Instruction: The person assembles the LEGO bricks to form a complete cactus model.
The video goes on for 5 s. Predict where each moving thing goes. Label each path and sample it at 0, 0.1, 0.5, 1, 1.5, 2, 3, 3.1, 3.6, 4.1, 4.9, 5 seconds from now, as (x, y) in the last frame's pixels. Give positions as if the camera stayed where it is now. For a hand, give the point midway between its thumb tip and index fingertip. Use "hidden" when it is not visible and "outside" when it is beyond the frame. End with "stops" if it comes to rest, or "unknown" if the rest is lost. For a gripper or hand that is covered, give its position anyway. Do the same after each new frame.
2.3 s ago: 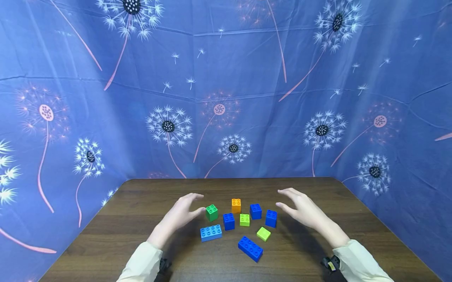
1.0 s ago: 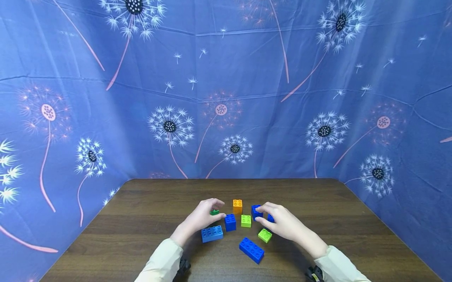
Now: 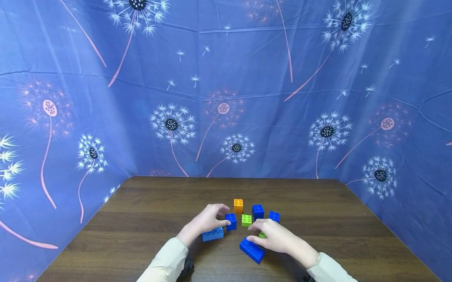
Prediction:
dark blue square brick: (231, 222) (231, 222) (231, 222) (232, 223) (232, 224) (233, 224) (240, 234) (241, 234) (241, 239) stops
long dark blue brick: (251, 250) (251, 250) (252, 250) (254, 249) (254, 248) (255, 240) (262, 229) (263, 229) (261, 228) (257, 229) (250, 229) (249, 229)
left hand: (234, 219) (234, 220) (234, 222) (234, 223) (235, 224) (236, 224) (243, 233) (244, 235) (243, 239) stops
right hand: (251, 237) (251, 239) (253, 247) (256, 249) (256, 250) (257, 243) (265, 232) (266, 231) (264, 230) (260, 230) (252, 232) (252, 233)

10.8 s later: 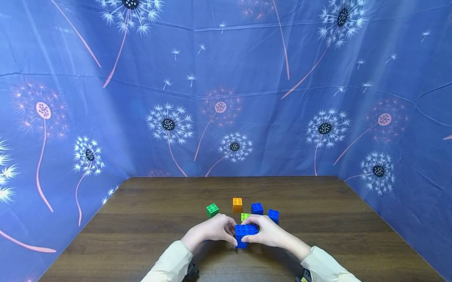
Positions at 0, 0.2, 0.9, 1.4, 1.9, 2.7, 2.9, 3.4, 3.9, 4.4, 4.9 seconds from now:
left hand: (241, 241) (241, 239) (240, 227) (244, 221) (244, 218) (247, 219) (247, 219) (248, 220) (244, 220) stops

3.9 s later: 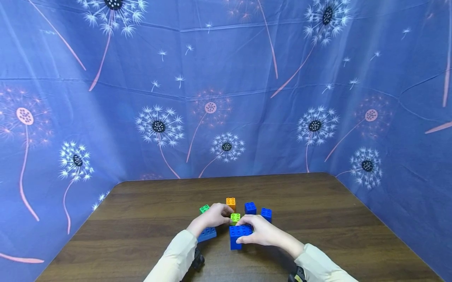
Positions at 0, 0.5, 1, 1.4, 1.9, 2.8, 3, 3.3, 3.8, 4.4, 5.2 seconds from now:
lime green square brick: (235, 219) (234, 218) (232, 218) (232, 216) (231, 213) (231, 210) (231, 212) (232, 214) (232, 219) stops
left hand: (237, 220) (236, 220) (236, 221) (235, 219) (235, 214) (233, 210) (234, 212) (234, 216) (234, 220) (235, 223) (236, 223)

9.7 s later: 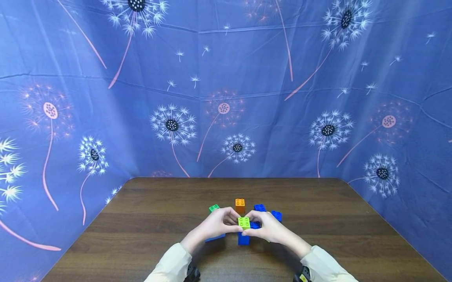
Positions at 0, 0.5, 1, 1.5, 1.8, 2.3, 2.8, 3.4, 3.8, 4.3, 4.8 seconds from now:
long light blue brick: (215, 237) (215, 237) (215, 237) (215, 237) (215, 237) (216, 232) (215, 231) (215, 232) (218, 229) (223, 226) (224, 219)
left hand: (245, 226) (242, 224) (231, 221) (226, 226) (224, 231) (223, 234) (222, 235) (222, 236) (224, 233) (229, 229) (230, 221)

